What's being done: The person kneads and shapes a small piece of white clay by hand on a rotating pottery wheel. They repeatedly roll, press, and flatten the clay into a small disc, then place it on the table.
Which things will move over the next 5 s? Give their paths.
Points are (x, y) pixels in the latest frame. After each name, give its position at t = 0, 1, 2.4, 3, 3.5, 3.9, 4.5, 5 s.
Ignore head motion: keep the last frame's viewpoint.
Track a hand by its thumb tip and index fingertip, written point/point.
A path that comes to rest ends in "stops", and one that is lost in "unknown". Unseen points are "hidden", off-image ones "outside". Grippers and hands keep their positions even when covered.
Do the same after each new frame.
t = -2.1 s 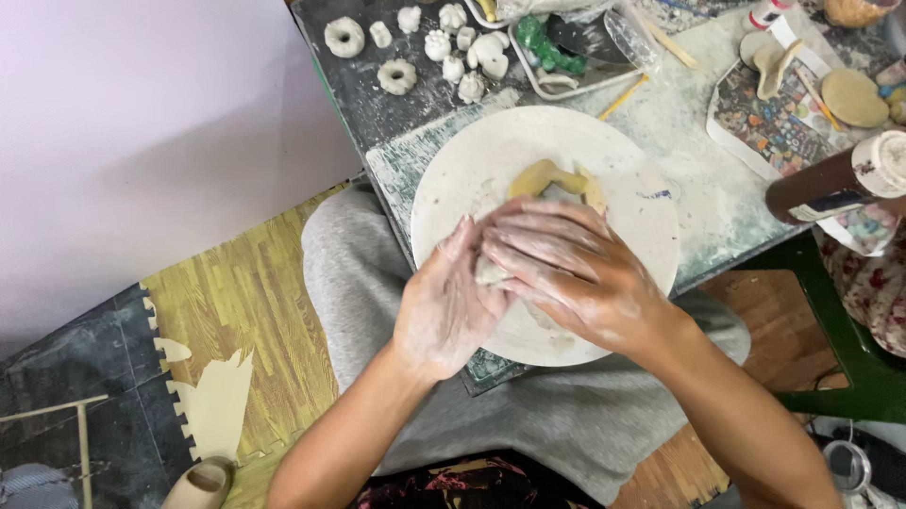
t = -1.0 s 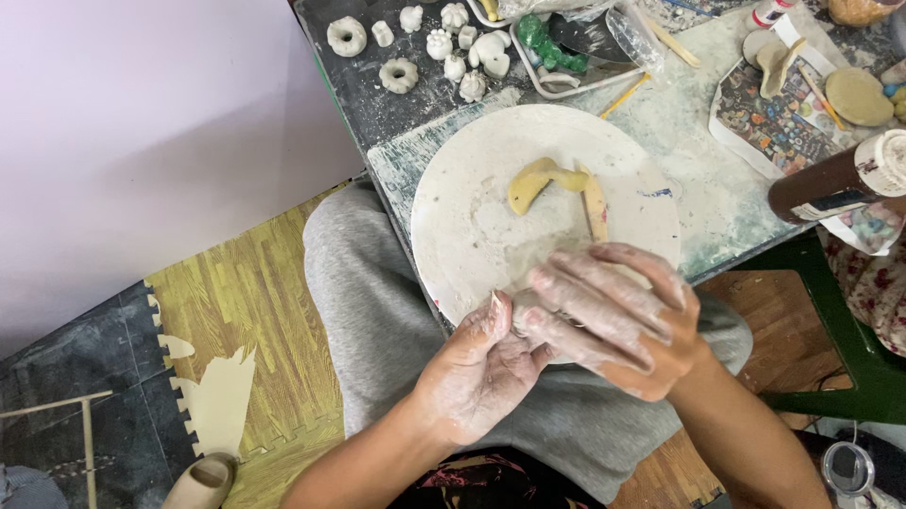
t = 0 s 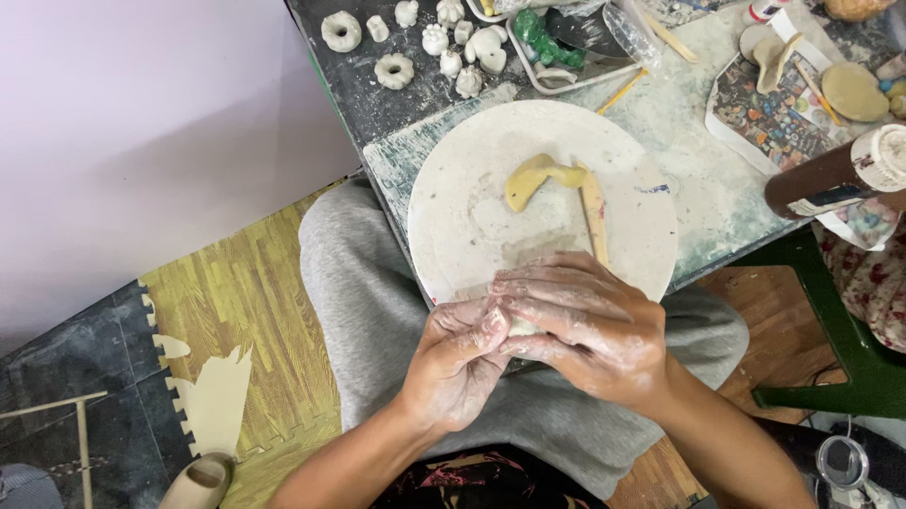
small piece of white clay: (521, 324) (554, 286) (539, 284) (520, 290) (531, 316) (539, 338) (553, 322) (528, 302)
left hand: (494, 319)/(532, 307) (508, 320)/(501, 256) (510, 347)/(506, 261) (514, 327)/(517, 266) (528, 357)/(535, 285) (537, 372)/(541, 311) (537, 360)/(548, 292) (512, 317)/(516, 276)
right hand: (512, 344)/(516, 297) (554, 314)/(552, 257) (522, 289)/(520, 275) (513, 313)/(504, 264) (526, 316)/(520, 320) (539, 332)/(521, 339) (552, 321)/(537, 314) (525, 331)/(531, 301)

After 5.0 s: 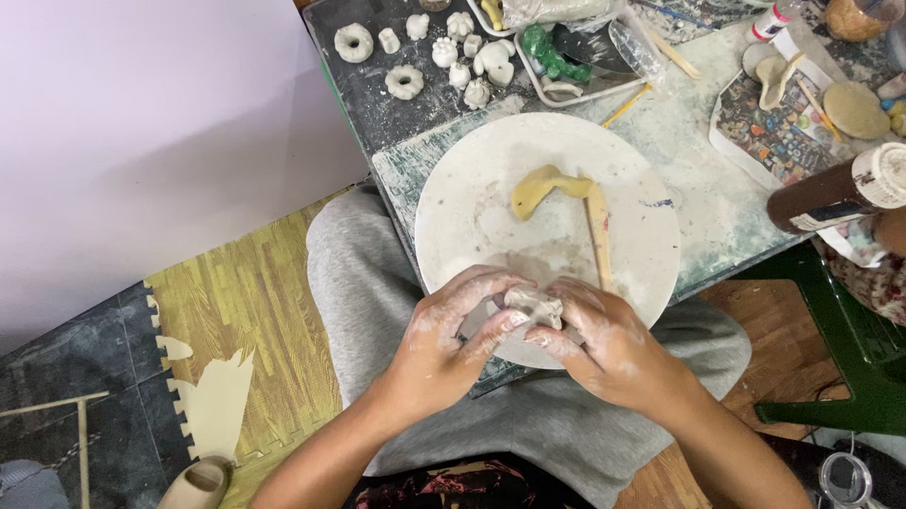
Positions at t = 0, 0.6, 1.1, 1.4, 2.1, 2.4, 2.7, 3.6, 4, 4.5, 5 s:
small piece of white clay: (532, 307) (536, 323) (541, 301) (535, 304) (529, 321) (523, 347) (522, 344) (540, 323) (524, 310) hidden hidden
left hand: (517, 321)/(521, 282) (518, 330)/(526, 306) (509, 310)/(528, 284) (499, 315)/(519, 284) (503, 344)/(506, 315) (492, 335)/(509, 328) (497, 345)/(500, 330) (525, 340)/(520, 317) (518, 252)/(567, 252) (541, 328)/(571, 295) (542, 335)/(539, 271)
right hand: (529, 336)/(535, 307) (538, 345)/(536, 322) (556, 290)/(555, 278) (537, 346)/(553, 263) (536, 360)/(551, 289) (523, 388)/(538, 309) (522, 382)/(538, 318) (549, 340)/(563, 299) (510, 337)/(529, 286) (561, 479)/(516, 245) (664, 456)/(533, 249)

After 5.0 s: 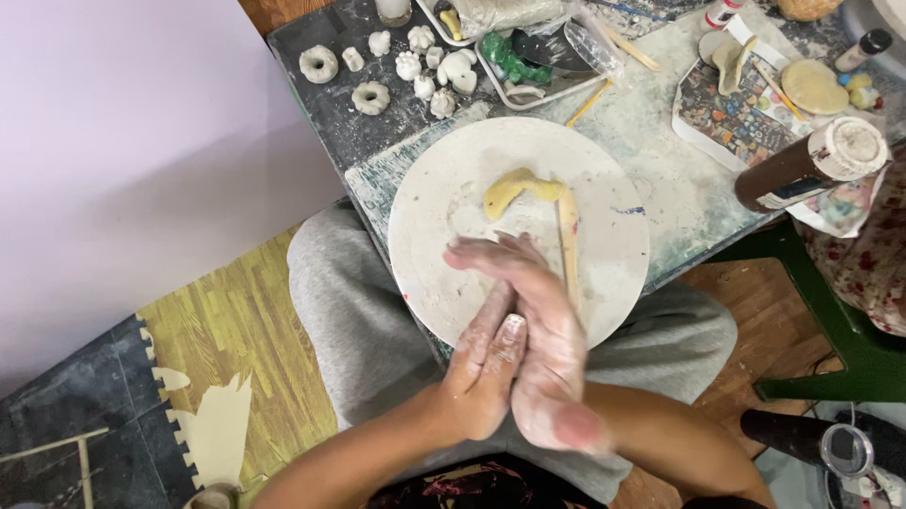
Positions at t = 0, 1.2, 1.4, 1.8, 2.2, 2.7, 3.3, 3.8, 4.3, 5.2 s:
small piece of white clay: hidden hidden hidden hidden (467, 360) hidden hidden (467, 268) (468, 273) (480, 302)
thin yellow stick tool: (589, 103) (589, 103) (589, 103) (589, 103) (589, 103) (589, 103) (589, 103) (589, 103) (596, 80) (642, 104)
left hand: (514, 340)/(508, 277) (436, 337)/(490, 268) (411, 297)/(507, 232) (418, 353)/(467, 230) (417, 356)/(458, 267) (435, 361)/(466, 278) (524, 322)/(531, 299) (519, 258)/(527, 226) (514, 266)/(523, 236) (533, 293)/(540, 264)
right hand: (617, 448)/(493, 257) (488, 444)/(435, 251) (461, 484)/(411, 281) (489, 389)/(490, 244) (566, 439)/(454, 277) (547, 476)/(479, 327) (451, 329)/(460, 268) (610, 112)/(598, 90) (606, 131)/(596, 121) (622, 212)/(631, 195)

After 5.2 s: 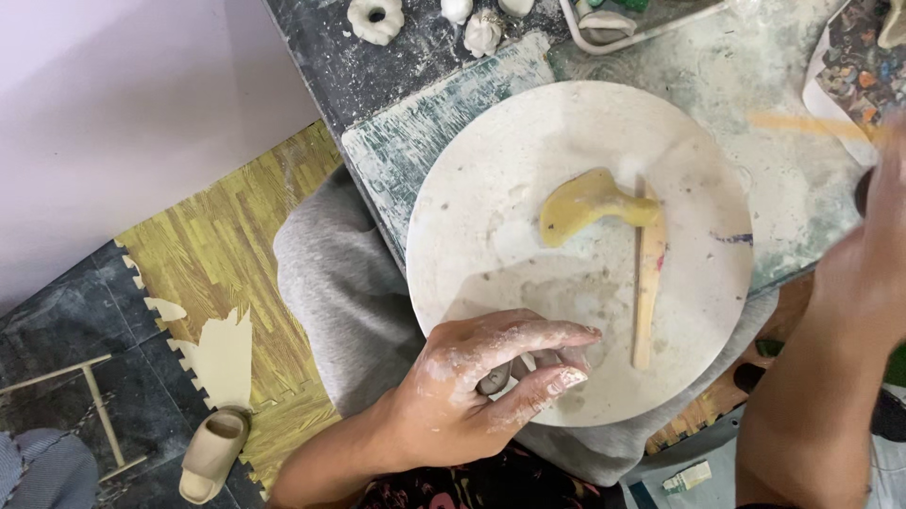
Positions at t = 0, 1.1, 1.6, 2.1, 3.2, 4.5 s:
small piece of white clay: (494, 380) hidden hidden hidden hidden outside
left hand: (567, 379)/(582, 337) (520, 413)/(563, 365) (454, 376)/(523, 274) (573, 444)/(555, 341) outside/(524, 367) outside/(479, 303)
right hand: (704, 247)/(728, 235) (530, 484)/(544, 464) outside/(540, 460) outside/(691, 410) outside/(663, 428) outside/(661, 472)

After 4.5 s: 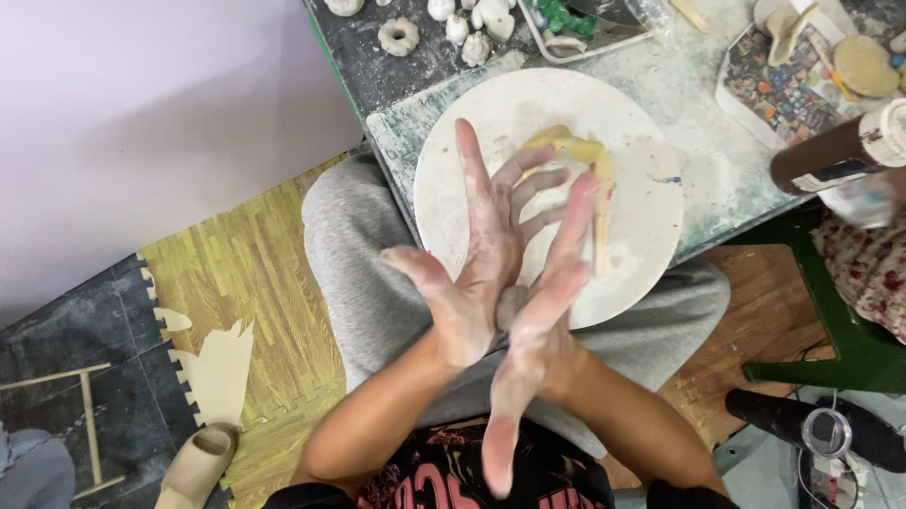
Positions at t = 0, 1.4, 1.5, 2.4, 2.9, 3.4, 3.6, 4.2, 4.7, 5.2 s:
small piece of white clay: (511, 305) (557, 325) (557, 325) (560, 331) (561, 325) (564, 333) (532, 337) (526, 324) (558, 313) (538, 297)
left hand: (393, 269)/(473, 146) (436, 333)/(496, 192) (435, 309)/(488, 180) (477, 320)/(534, 182) (449, 325)/(520, 183) (451, 309)/(529, 183) (446, 318)/(501, 183) (426, 254)/(497, 133) (540, 265)/(554, 191) (528, 251)/(547, 194)
right hand: (518, 404)/(599, 218) (556, 437)/(638, 236) (543, 494)/(617, 278) (515, 450)/(626, 266) (513, 456)/(633, 258) (536, 439)/(669, 237) (537, 426)/(611, 236) (567, 432)/(618, 221) (640, 421)/(715, 234) (521, 326)/(535, 274)

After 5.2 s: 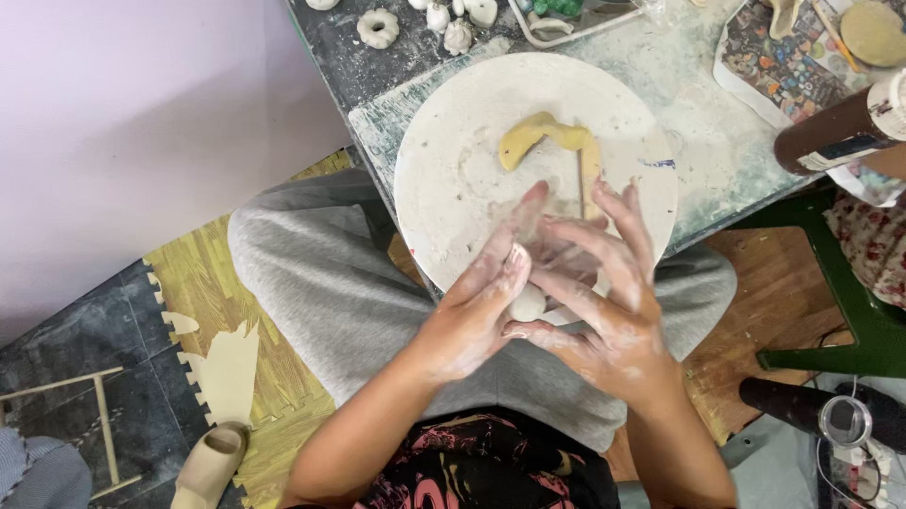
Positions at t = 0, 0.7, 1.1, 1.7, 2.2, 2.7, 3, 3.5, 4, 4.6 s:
small piece of white clay: (527, 301) (538, 302) (530, 286) (540, 307) (538, 313) (519, 304) (482, 311) (513, 346) hidden hidden
left hand: (511, 254)/(536, 192) (509, 294)/(548, 301) (505, 284)/(542, 293) (520, 309)/(533, 301) (521, 317)/(531, 303) (492, 274)/(518, 237) (453, 218)/(503, 230) (508, 239)/(534, 273) (547, 406)/(647, 310) (544, 343)/(600, 284)
right hand: (511, 331)/(524, 277) (514, 312)/(547, 271) (518, 329)/(540, 258) (517, 331)/(534, 280) (514, 333)/(531, 287) (503, 320)/(520, 281) (465, 350)/(489, 286) (568, 357)/(527, 309) (711, 344)/(563, 263) (664, 289)/(522, 302)

